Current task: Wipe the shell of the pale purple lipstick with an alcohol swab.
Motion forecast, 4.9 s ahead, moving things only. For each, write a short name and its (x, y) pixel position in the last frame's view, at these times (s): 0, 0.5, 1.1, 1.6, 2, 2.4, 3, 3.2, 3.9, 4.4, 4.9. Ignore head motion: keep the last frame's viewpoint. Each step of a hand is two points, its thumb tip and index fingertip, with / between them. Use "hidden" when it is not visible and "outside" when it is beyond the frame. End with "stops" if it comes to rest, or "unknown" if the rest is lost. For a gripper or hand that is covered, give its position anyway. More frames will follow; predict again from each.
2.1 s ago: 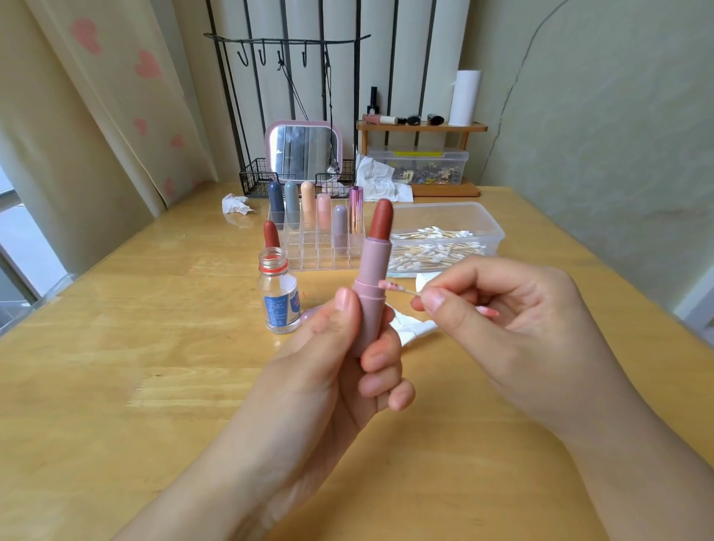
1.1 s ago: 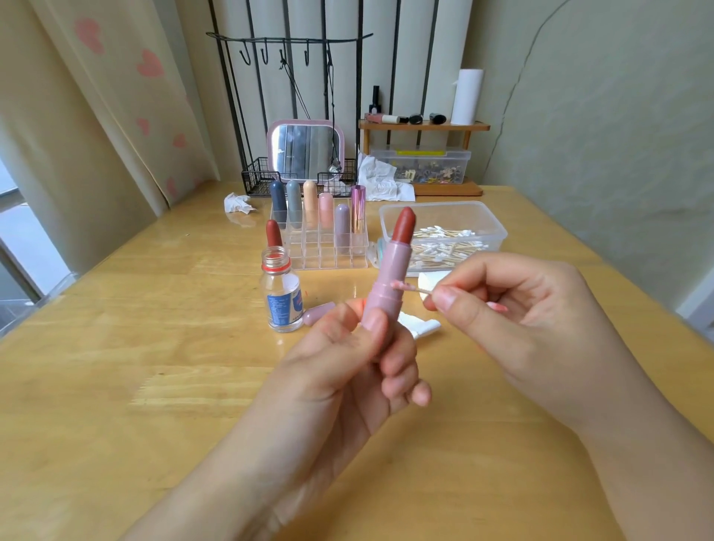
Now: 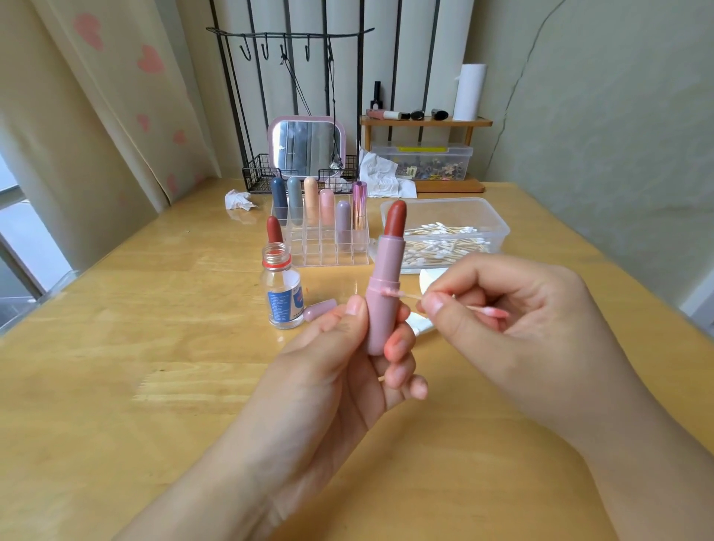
pink-stained cotton swab: (444, 302) (439, 304) (441, 313) (457, 301) (446, 301) (453, 304) (463, 303) (449, 302) stops
left hand: (365, 299)/(408, 329) (386, 301)/(412, 314) (414, 340)/(381, 310) (401, 312)/(420, 312) (391, 301)/(416, 306) (391, 300)/(437, 318) (398, 309)/(432, 321) (386, 299)/(432, 321) (402, 310)/(439, 318) (408, 316)/(419, 329) (389, 301)/(432, 325)
right hand: (416, 304)/(427, 321) (424, 309)/(427, 335) (412, 315)/(426, 332) (427, 306)/(437, 316) (413, 309)/(421, 315) (422, 312)/(434, 328) (437, 305)/(442, 318) (427, 306)/(434, 322) (418, 306)/(424, 320) stops

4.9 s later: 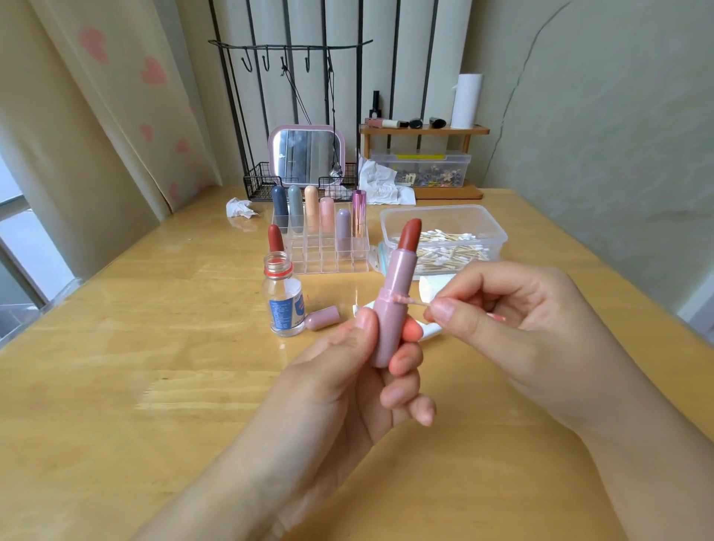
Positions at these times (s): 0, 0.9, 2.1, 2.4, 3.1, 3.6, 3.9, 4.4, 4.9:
pale purple lipstick: (395, 297) (396, 295) (352, 342) (352, 342) (346, 350) stops
pale purple lipstick cap: (322, 318) (322, 318) (322, 318) (322, 318) (328, 319) (321, 320) (321, 333) (319, 325) (283, 306)
pink-stained cotton swab: (447, 309) (434, 306) (424, 333) (426, 326) (425, 326) (419, 327) stops
left hand: (389, 311)/(432, 334) (383, 305)/(435, 327) (360, 364)/(345, 351) (360, 365)/(349, 342) (322, 323)/(321, 287) (308, 317)/(311, 308) (298, 318)/(306, 311) (300, 322)/(307, 303) (277, 297)/(284, 287)
right hand: (420, 317)/(428, 326) (413, 310)/(420, 321) (419, 330)/(421, 339) (422, 325)/(422, 335) (420, 326)/(422, 336) (415, 328)/(416, 339) (415, 327)/(416, 339) (414, 328)/(414, 338) (416, 323)/(415, 333)

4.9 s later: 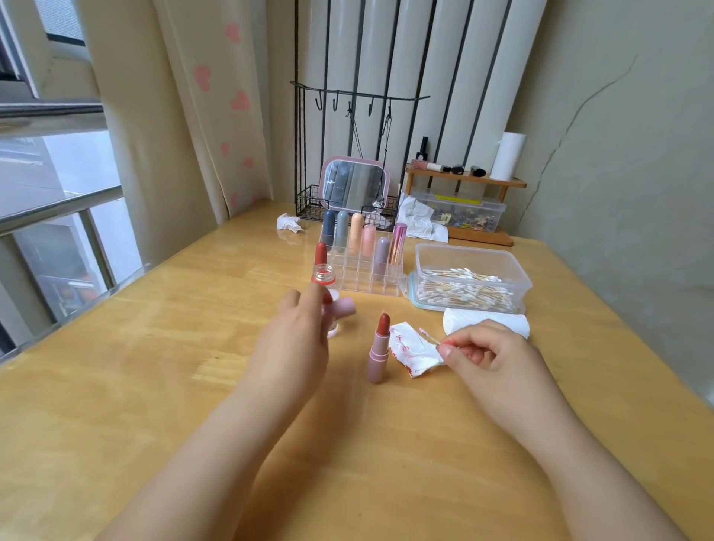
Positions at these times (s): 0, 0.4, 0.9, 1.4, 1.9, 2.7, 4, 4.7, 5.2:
pale purple lipstick cap: (340, 309) (358, 296) (379, 332) (383, 329) (380, 339) (381, 340) (389, 336) (374, 323) (343, 313)
pink-stained cotton swab: (442, 346) (457, 327) (430, 341) (421, 357) (414, 348) (420, 347) (418, 346) (419, 358) (416, 397)
left hand: (325, 304)/(331, 297) (346, 299)/(380, 291) (385, 323)/(395, 339) (376, 315)/(398, 333) (378, 323)/(392, 347) (381, 324)/(390, 354) (385, 322)/(401, 350) (369, 312)/(387, 328) (348, 304)/(342, 315)
right hand: (439, 346)/(438, 353) (442, 325)/(433, 326) (434, 337)/(422, 335) (424, 346)/(416, 357) (429, 341)/(423, 350) (427, 344)/(417, 354) (424, 341)/(421, 351) (418, 361)/(411, 350) (414, 389)/(407, 392)

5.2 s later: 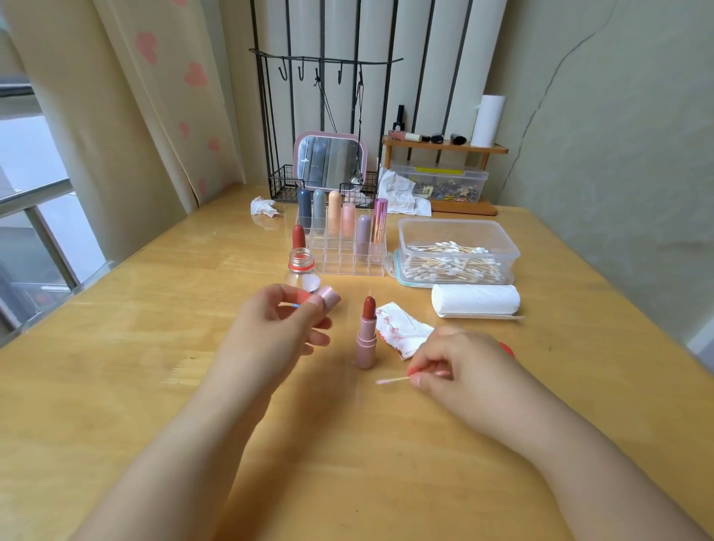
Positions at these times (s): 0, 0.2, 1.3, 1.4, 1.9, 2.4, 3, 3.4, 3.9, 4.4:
pale purple lipstick: (366, 338) (366, 338) (424, 312) (427, 322) (427, 323) (417, 330) (315, 283) (320, 287) (350, 293) (364, 297)
pale purple lipstick cap: (325, 299) (333, 322) hidden hidden hidden hidden (333, 351) (362, 273) (361, 263) (373, 272)
left hand: (329, 289)/(324, 301) (331, 310)/(327, 320) (420, 342)/(426, 365) (424, 342)/(455, 368) (420, 335)/(434, 364) (420, 347)/(434, 368) (320, 297)/(318, 293) (326, 295)/(324, 289) (354, 302)/(364, 303) (364, 303)/(350, 289)
right hand: (406, 372)/(399, 376) (390, 384)/(386, 363) (425, 297)/(401, 312) (439, 299)/(401, 315) (422, 298)/(409, 322) (409, 304)/(408, 330) (343, 346)/(325, 320) (354, 270)/(355, 275) (357, 264)/(358, 248) (364, 290)/(364, 261)

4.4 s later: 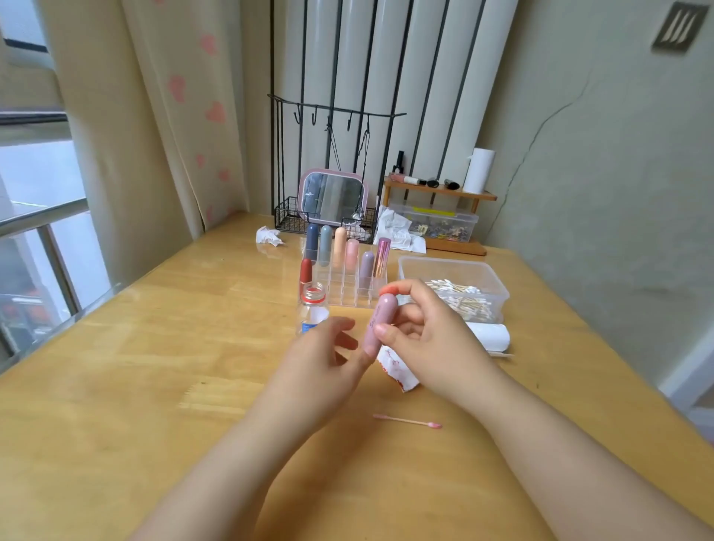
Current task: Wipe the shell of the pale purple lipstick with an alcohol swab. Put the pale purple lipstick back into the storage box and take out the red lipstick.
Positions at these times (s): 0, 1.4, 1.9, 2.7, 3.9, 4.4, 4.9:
pale purple lipstick: (376, 332) (366, 246) stops
pale purple lipstick cap: (385, 310) (367, 236) stops
red lipstick: (306, 281) (306, 281) (307, 278) (408, 347) (422, 367) (431, 365) (429, 363)
red lipstick cap: (306, 269) hidden (309, 265) (430, 335) (434, 410) stops
left hand: (375, 337)/(360, 323) (310, 245)/(315, 245) (277, 270)/(281, 272) (401, 352)/(399, 348) (416, 362)/(449, 389) (442, 367)/(443, 387) (430, 356)/(440, 387)
right hand: (374, 326)/(377, 300) (370, 233)/(368, 232) (304, 270)/(307, 269) (422, 338)/(421, 338) (442, 351)/(418, 338) (439, 347)/(426, 346) (427, 346)/(420, 350)

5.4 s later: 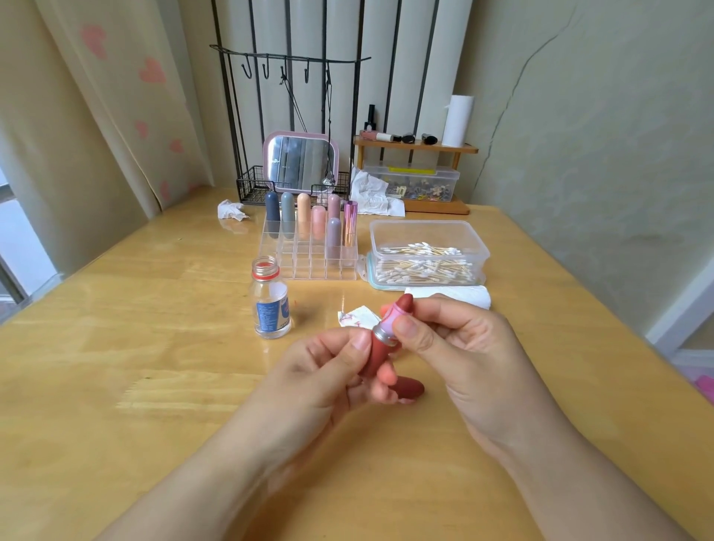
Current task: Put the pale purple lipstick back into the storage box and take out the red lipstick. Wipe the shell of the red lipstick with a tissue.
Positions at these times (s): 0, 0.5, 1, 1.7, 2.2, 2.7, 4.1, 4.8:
red lipstick: (383, 339) (389, 333) (385, 337) (322, 320) (326, 314) (342, 306) (382, 333) (386, 333)
lipstick-stained white tissue: (359, 320) (359, 320) (359, 320) (371, 330) (366, 346) (384, 331) (397, 389) (393, 388)
left hand: (388, 331)/(399, 367) (393, 353)/(401, 348) (395, 374)/(376, 360) (335, 330)/(336, 326) (337, 329)/(335, 325) (352, 322)/(351, 314) (401, 359)/(389, 355) (399, 383)/(393, 362)
right hand: (383, 320)/(375, 329) (394, 325)/(386, 331) (375, 322)/(372, 324) (393, 324)/(410, 334) (369, 319)/(392, 315) (381, 318)/(371, 297) (385, 324)/(364, 335) (392, 322)/(383, 340)

